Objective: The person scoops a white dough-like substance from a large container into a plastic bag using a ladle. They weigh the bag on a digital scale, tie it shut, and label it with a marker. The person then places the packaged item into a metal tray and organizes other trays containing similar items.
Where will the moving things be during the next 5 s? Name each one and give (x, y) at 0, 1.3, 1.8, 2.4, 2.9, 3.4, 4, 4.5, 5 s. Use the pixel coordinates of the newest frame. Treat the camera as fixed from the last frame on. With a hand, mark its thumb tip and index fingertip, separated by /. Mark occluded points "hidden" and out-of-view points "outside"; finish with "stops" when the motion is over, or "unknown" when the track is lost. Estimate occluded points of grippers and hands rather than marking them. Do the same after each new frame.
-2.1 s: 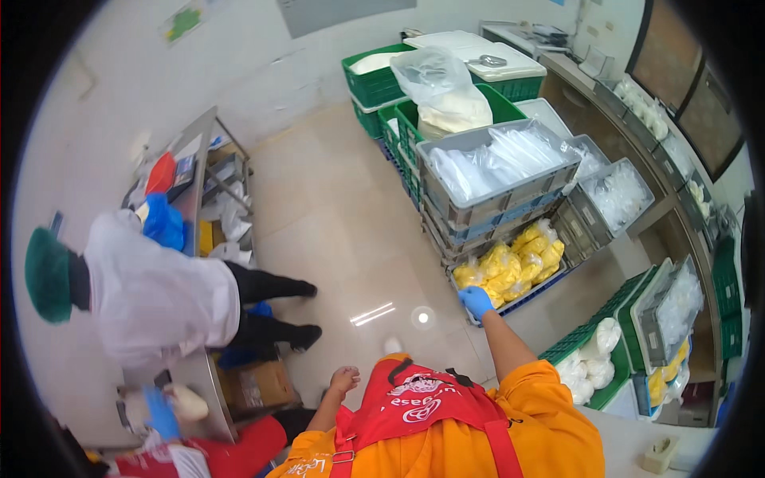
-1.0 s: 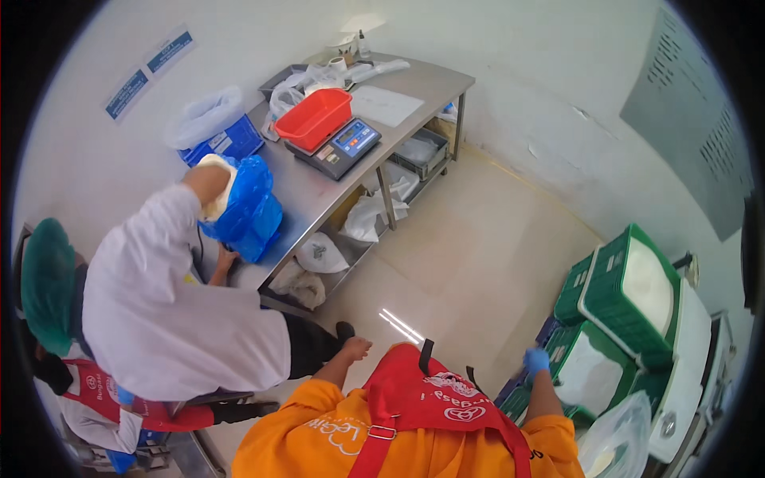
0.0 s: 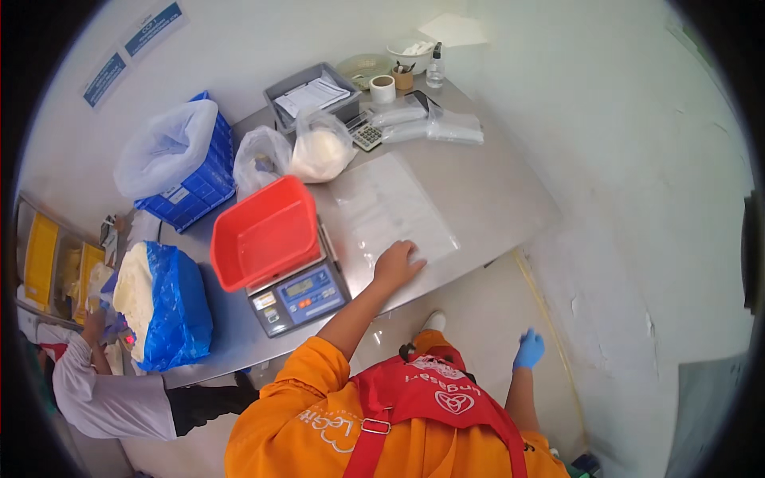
clear plastic bag: (392, 213) (401, 207) (419, 205) (492, 225) (527, 347) (513, 421) (539, 419) (546, 421) (562, 432)
left hand: (420, 258)/(415, 251) (382, 191)/(382, 191) (399, 208)/(404, 202) (468, 207)/(476, 181) (511, 340)/(539, 326) (515, 420)/(530, 430) (548, 413)/(555, 415) (564, 420)/(564, 415) (579, 428)/(581, 422)
right hand: (531, 331)/(525, 339) (391, 187)/(394, 199) (460, 195)/(455, 204) (547, 222)/(549, 220) (540, 368)/(545, 363) (516, 411)/(525, 403) outside outside outside

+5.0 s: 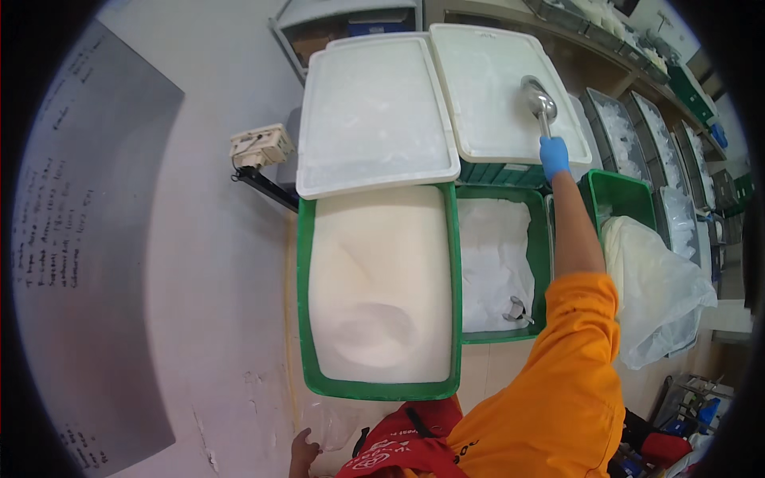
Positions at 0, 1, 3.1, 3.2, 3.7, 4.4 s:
clear plastic bag: (332, 425) (294, 439) (252, 458) (264, 476) outside hidden
metal scoop: (540, 104) (403, 266) (381, 308) (383, 327) (365, 385) outside
left hand: (317, 449)/(309, 434) (305, 461)/(287, 450) outside/(219, 463) outside outside unknown
right hand: (540, 138)/(541, 141) (410, 278)/(417, 280) (409, 335)/(416, 326) (420, 352)/(429, 342) (414, 410)/(422, 404) outside

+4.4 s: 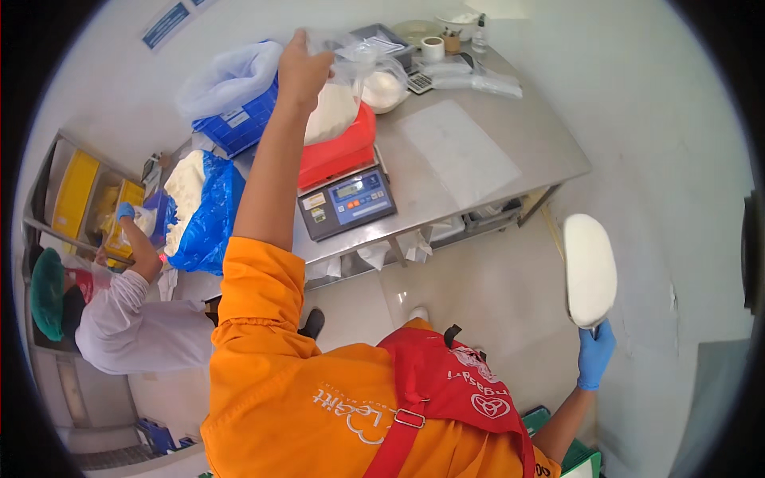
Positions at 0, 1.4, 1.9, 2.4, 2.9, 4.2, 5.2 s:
clear plastic bag: (331, 98) (326, 128) (313, 131) (342, 132) (328, 133) stops
metal scoop: (589, 275) (354, 119) (372, 113) (361, 130) (373, 126) (381, 114) (382, 101)
left hand: (330, 58)/(309, 34) (309, 136)/(316, 105) (281, 126)/(274, 104) (326, 154)/(317, 129) (296, 158)/(286, 131) (285, 144)/(280, 115) (316, 240)/(315, 227)
right hand: (586, 322)/(592, 317) (395, 117)/(407, 110) (415, 130)/(429, 129) (384, 132)/(395, 124) (416, 140)/(424, 135) (424, 123)/(437, 118) (429, 107)/(443, 100)

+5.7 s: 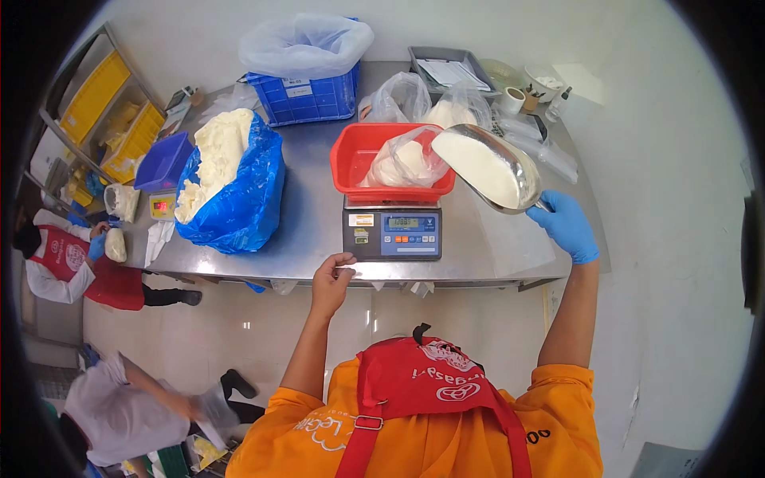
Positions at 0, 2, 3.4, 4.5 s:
clear plastic bag: (405, 161) (405, 161) (405, 161) (529, 98)
metal scoop: (491, 170) (520, 456) hidden hidden
left hand: (349, 272)/(350, 256) (415, 329)/(415, 327) (438, 352)/(438, 343) (508, 37)/(515, 24)
right hand: (531, 208)/(542, 214) (496, 469)/(495, 471) (494, 398)/(497, 394) (594, 68)/(611, 77)

